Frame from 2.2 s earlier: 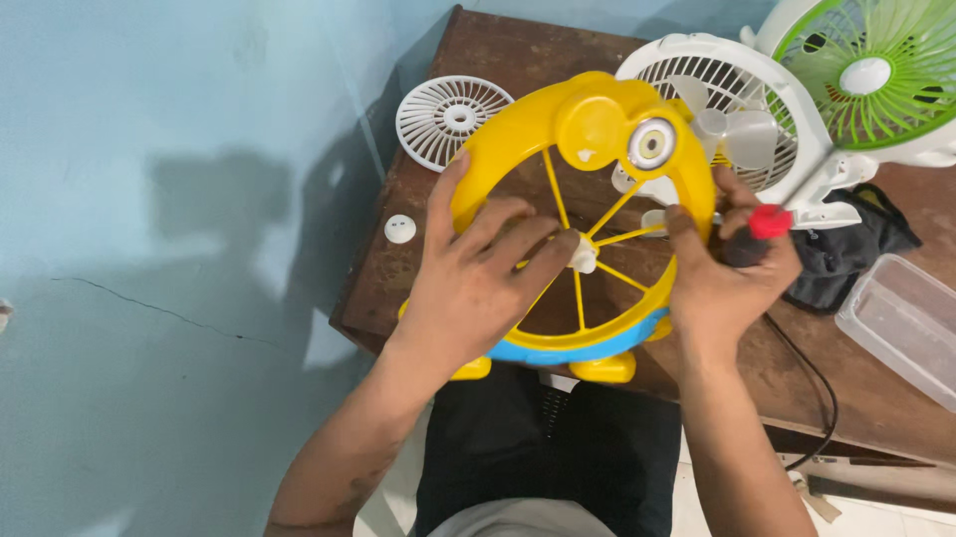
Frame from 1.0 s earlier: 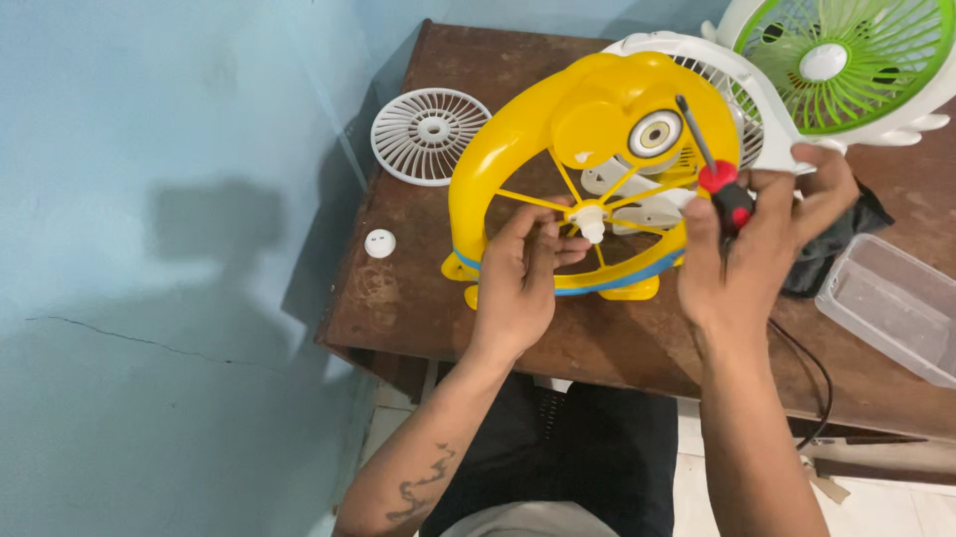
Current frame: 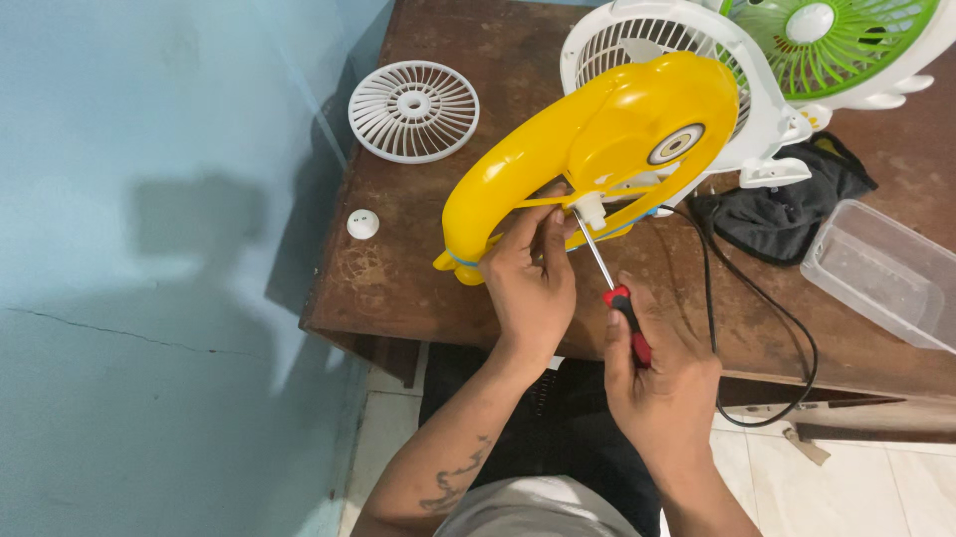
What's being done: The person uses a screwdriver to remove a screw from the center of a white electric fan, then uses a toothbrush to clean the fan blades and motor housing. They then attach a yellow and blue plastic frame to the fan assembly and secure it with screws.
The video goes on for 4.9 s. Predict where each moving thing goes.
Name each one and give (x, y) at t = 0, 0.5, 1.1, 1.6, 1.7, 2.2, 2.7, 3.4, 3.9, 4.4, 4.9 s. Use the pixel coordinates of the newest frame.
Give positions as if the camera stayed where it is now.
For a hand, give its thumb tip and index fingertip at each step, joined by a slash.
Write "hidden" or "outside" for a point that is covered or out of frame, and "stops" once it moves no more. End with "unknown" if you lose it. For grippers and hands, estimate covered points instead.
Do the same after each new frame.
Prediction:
yellow and blue plastic fan frame: (580, 173) (562, 179) (503, 154) (511, 162) (513, 162) (518, 160) (528, 188) (516, 149) (523, 153) (521, 159) (534, 171)
red and black screwdriver: (617, 297) (608, 299) (563, 246) (564, 255) (572, 254) (563, 259) (561, 267) (567, 254) (555, 260) (554, 267) (575, 264)
white electric fan: (680, 82) (683, 91) (664, 94) (659, 93) (663, 92) (677, 84) (671, 82) (676, 85) (671, 84) (666, 89) (675, 76)
left hand: (555, 217)/(562, 193) (539, 224)/(542, 200) (495, 195)/(491, 170) (492, 198)/(499, 181) (494, 201)/(503, 184) (498, 214)/(509, 194) (500, 218)/(510, 193) (494, 181)/(501, 158) (502, 185)/(516, 184) (496, 188)/(511, 170) (515, 203)/(517, 188)
right hand: (617, 315)/(629, 278) (606, 315)/(617, 279) (563, 268)/(577, 254) (569, 267)/(576, 256) (572, 267)/(597, 244) (575, 255)/(567, 265) (559, 275)/(573, 258) (560, 267)/(578, 243) (552, 265)/(555, 270) (564, 258)/(548, 280) (566, 276)/(587, 253)

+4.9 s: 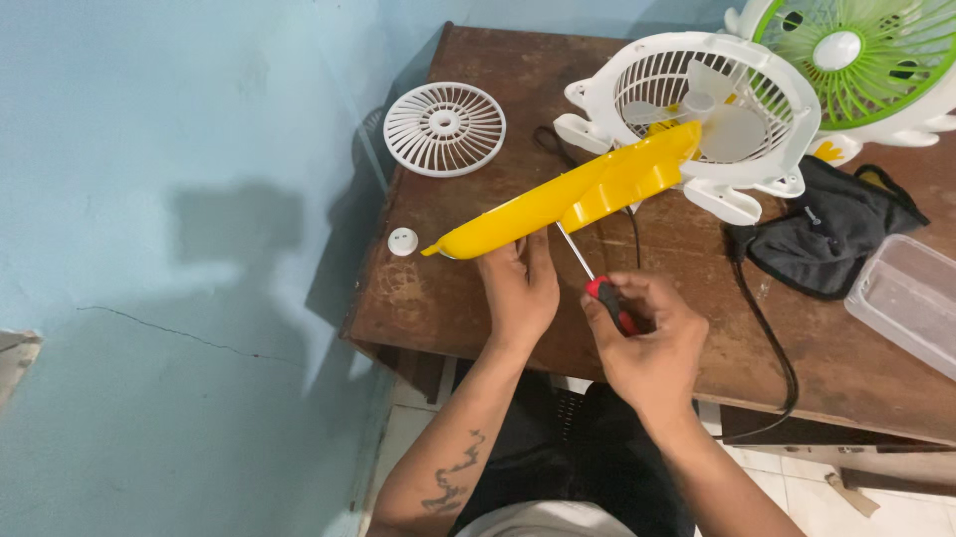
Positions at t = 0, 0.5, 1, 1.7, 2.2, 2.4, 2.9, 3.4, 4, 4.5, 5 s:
yellow and blue plastic fan frame: (562, 197) (568, 207) (563, 204) (588, 178) (590, 184) (589, 184) (618, 224) (612, 207) (609, 201) stops
red and black screwdriver: (599, 286) (587, 287) (584, 288) (615, 292) (615, 292) (611, 291) (632, 321) (624, 307) (620, 309) (650, 309) (645, 301)
left hand: (542, 226)/(545, 212) (548, 222)/(543, 205) (546, 224)/(540, 206) (569, 210)/(572, 194) (570, 213)/(571, 197) (569, 213)/(572, 196) (587, 242)/(588, 229) (587, 236)/(588, 223) (584, 230)/(585, 215) (581, 219)/(589, 205) (578, 218)/(593, 207)
right hand: (590, 298)/(611, 276) (584, 294)/(595, 284) (593, 286)/(582, 297) (599, 300)/(624, 286) (602, 298)/(604, 320) (601, 295)/(594, 324) (616, 326)/(615, 313) (617, 313)/(631, 290) (635, 297)/(602, 299) (640, 327)/(633, 309) (635, 315)/(643, 283)

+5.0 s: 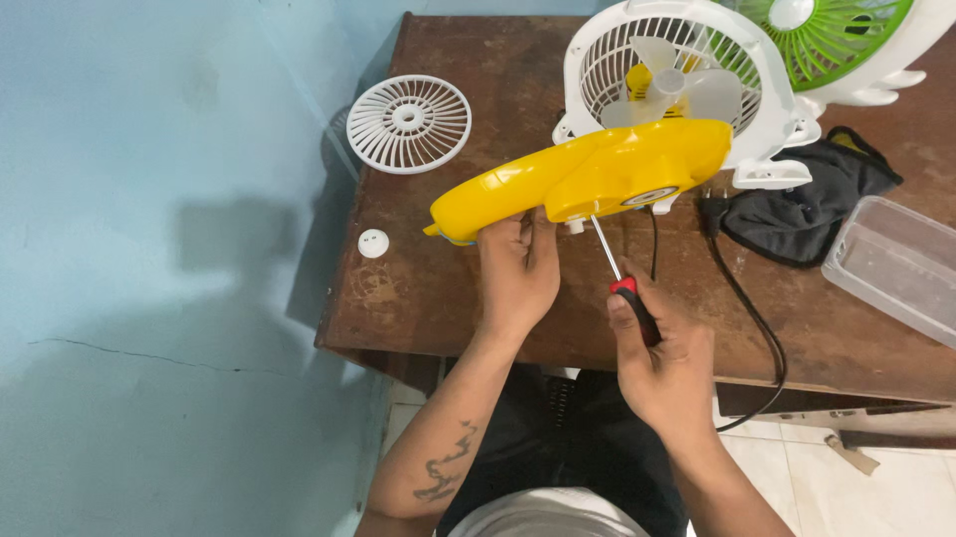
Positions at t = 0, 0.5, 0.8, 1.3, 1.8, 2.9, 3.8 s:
yellow and blue plastic fan frame: (580, 182) (575, 187) (571, 180) (561, 200) (567, 206) (547, 125) (584, 186)
red and black screwdriver: (623, 286) (618, 290) (611, 286) (609, 289) (608, 287) (752, 290) (765, 269)
white electric fan: (671, 88) (670, 92) (677, 84) (679, 90) (674, 85) (722, 90) (716, 84)
left hand: (549, 207)/(564, 194) (587, 226)/(574, 202) (585, 223)/(571, 205) (573, 228)/(560, 204) (584, 236)/(568, 208) (574, 179)/(526, 122) (594, 218)/(517, 140)
right hand: (614, 302)/(621, 268) (608, 299)/(640, 286) (601, 293)/(624, 295) (619, 289)/(623, 294) (600, 294)/(615, 290) (747, 305)/(760, 284) (730, 267)/(743, 262)

